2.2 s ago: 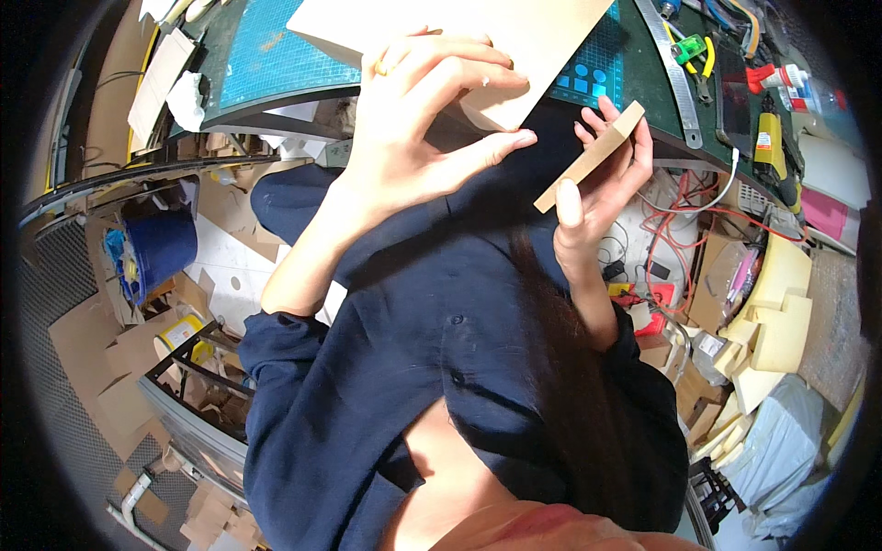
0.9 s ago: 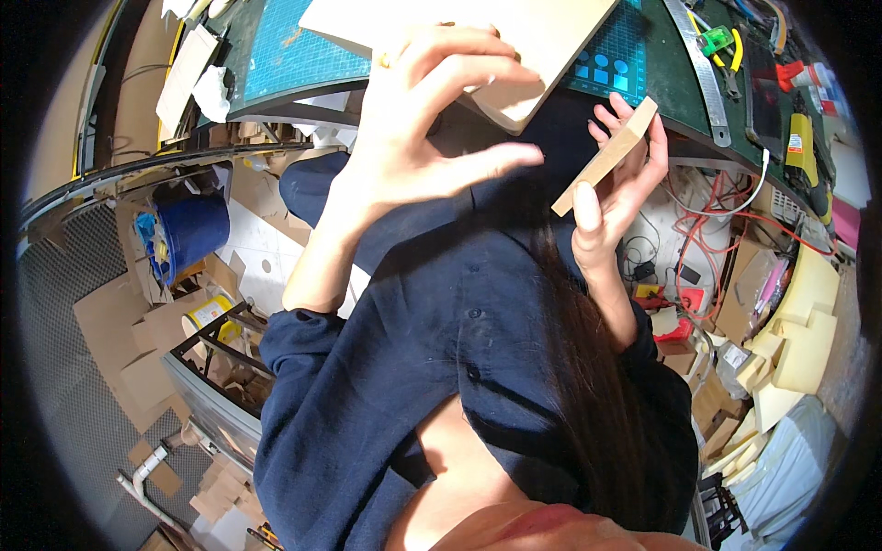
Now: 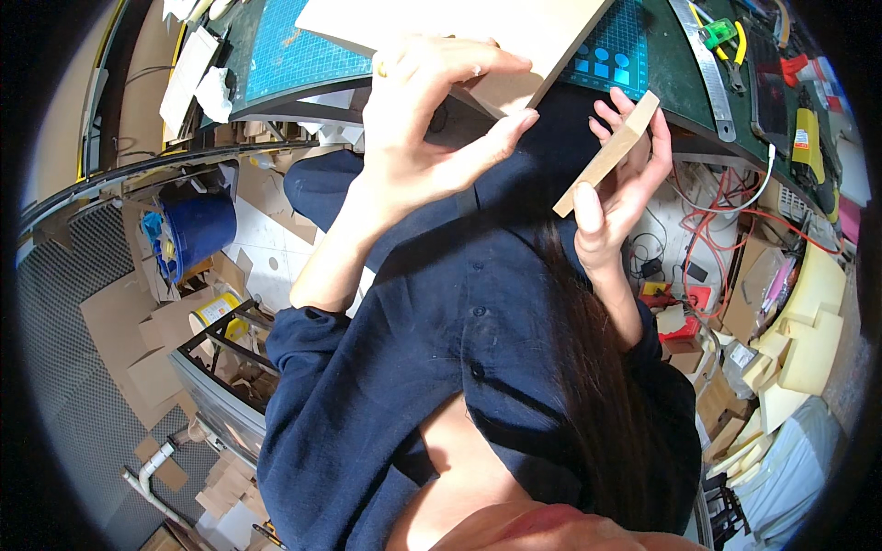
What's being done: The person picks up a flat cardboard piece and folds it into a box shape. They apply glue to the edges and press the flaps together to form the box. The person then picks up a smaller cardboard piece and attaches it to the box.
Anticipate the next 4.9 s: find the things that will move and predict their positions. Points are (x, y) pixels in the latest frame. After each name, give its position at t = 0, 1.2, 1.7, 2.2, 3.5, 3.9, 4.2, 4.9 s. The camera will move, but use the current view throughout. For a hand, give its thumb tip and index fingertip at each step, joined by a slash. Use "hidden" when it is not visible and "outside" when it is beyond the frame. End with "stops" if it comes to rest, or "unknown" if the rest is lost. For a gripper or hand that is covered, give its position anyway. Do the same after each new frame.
large beige cardboard box: (466, 25) (480, 33) (486, 25) (486, 28) (463, 34) (461, 29) (482, 25) (473, 16)
small flat brown board: (608, 153) (539, 130) (538, 125) (550, 140) (526, 69) (515, 75) (611, 5) (629, 15)
left hand: (521, 122)/(517, 66) (434, 56)/(460, 13) (437, 66)/(451, 10) (468, 102)/(480, 46) (491, 120)/(436, 6) (492, 120)/(436, 9) (513, 129)/(436, 4) (503, 128)/(480, 49)
right hand: (571, 184)/(665, 111) (501, 173)/(578, 108) (502, 166)/(573, 97) (513, 176)/(578, 121) (561, 116)/(519, 28) (556, 134)/(518, 31) (603, 48)/outside (615, 40)/outside

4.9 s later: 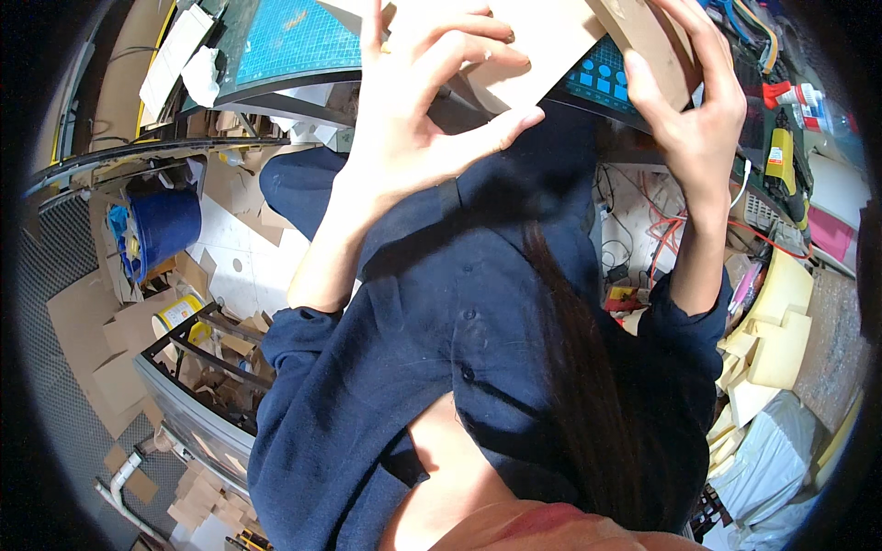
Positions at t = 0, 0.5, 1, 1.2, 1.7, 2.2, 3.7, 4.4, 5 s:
large beige cardboard box: (503, 21) (473, 0) outside outside outside outside outside outside outside
small flat brown board: (648, 41) outside outside stops
white glue bottle with red base: (788, 94) (788, 94) (788, 94) (788, 94) (788, 94) (796, 92) outside (657, 79) (223, 67)
left hand: (513, 132)/(505, 53) (488, 111)/(506, 84) (502, 111)/(473, 39) (504, 111)/(481, 42) (497, 106)/(493, 66) (487, 118)/(483, 73) (484, 85)/(480, 44) (541, 160)/(471, 8) (278, 45)/(251, 16)
right hand: (629, 61)/outside outside outside (784, 64)/(807, 69) (808, 113)/(840, 157) (784, 84)/(797, 95) (796, 56)/(755, 11) (653, 128)/(626, 89) (740, 95)/(736, 82)

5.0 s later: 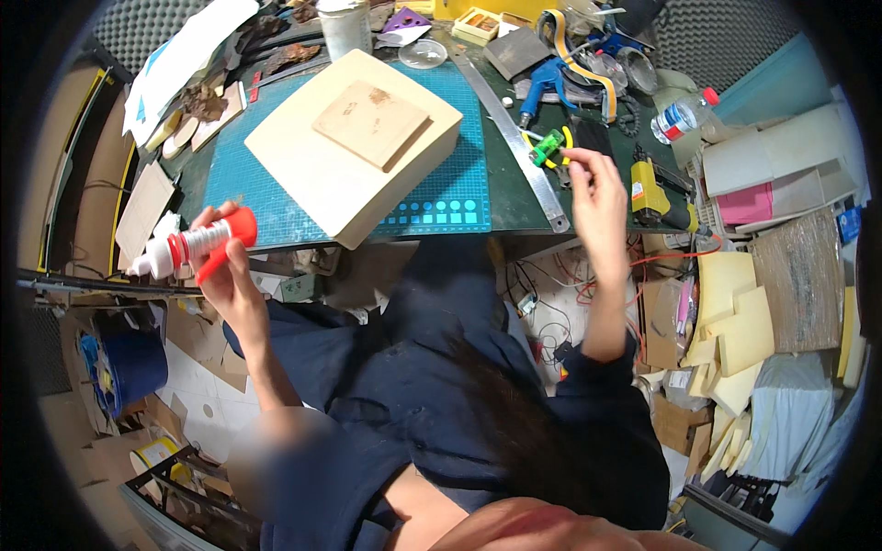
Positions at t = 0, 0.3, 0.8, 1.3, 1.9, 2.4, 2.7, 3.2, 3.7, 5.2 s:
white glue bottle with red base: (197, 245) (185, 201) (203, 168) (208, 165) (202, 168) (208, 163) (207, 164) (202, 166) (194, 176) (194, 176)
small green tool: (547, 146) (549, 149) (543, 153) (557, 24) (534, 12) hidden hidden hidden (548, 51) (562, 255)
small white and yellow box: hidden hidden hidden hidden hidden hidden hidden (498, 10) (491, 88) (513, 249)
left hand: (235, 239)/(212, 210) (193, 200)/(170, 190) (227, 171)/(214, 159) (231, 171)/(218, 169) (231, 171)/(213, 167) (232, 170)/(216, 167) (232, 170)/(217, 166) (226, 168)/(197, 163) (330, 243)/(300, 219) (510, 275)/(511, 208)
right hand: (574, 166)/(569, 156) (567, 168)/(563, 144) (555, 161)/(545, 139) (537, 27)/(541, 24) (528, 18)/(533, 13) (523, 22)/(538, 34) (524, 25)/(530, 31) (528, 12)/(543, 16) (536, 52)/(541, 38) (539, 252)/(539, 238)

